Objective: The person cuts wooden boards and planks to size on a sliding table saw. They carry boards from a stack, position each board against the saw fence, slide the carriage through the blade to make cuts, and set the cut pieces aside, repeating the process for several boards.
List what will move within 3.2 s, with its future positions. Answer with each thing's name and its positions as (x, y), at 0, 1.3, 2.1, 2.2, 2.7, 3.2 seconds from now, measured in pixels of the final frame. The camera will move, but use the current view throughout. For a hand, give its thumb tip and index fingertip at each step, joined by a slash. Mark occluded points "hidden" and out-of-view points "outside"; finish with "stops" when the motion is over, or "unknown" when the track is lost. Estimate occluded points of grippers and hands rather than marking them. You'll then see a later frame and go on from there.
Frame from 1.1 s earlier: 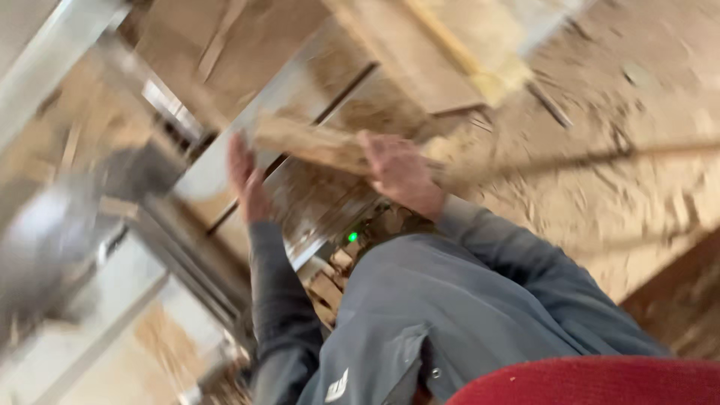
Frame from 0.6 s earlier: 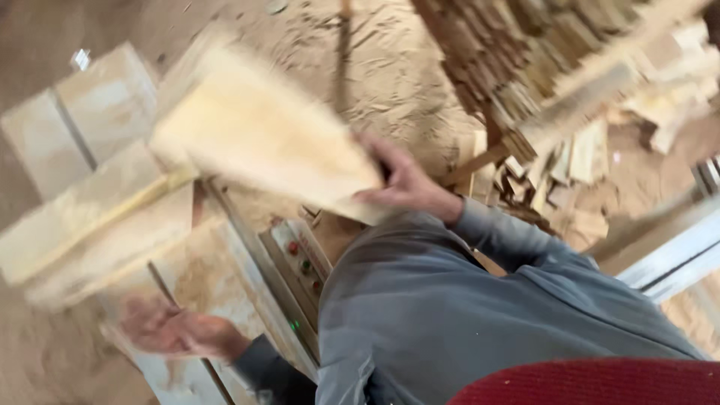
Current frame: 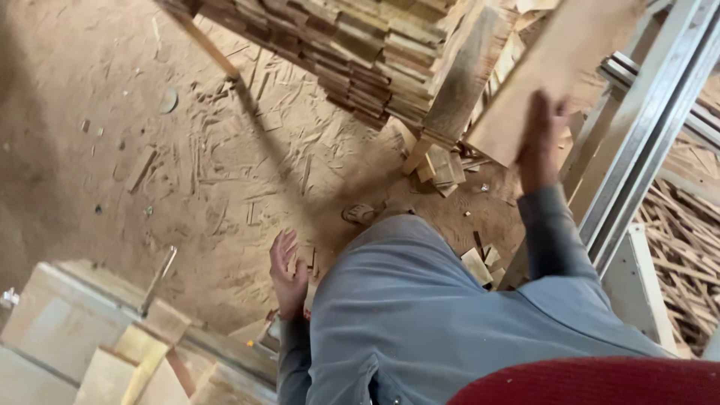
long wooden plank with yellowish edge: (167, 385) (167, 385) outside outside (59, 393) outside
left hand: (299, 261)/(280, 233) (269, 330)/(284, 331) (182, 382)/(190, 369) (180, 391)/(189, 373) (186, 385)/(190, 396) outside
right hand: (541, 94)/(564, 88) (273, 248)/(268, 241) (187, 363)/(161, 371) (181, 354)/(163, 355) (85, 319)/(72, 318) (133, 370)/(51, 397)

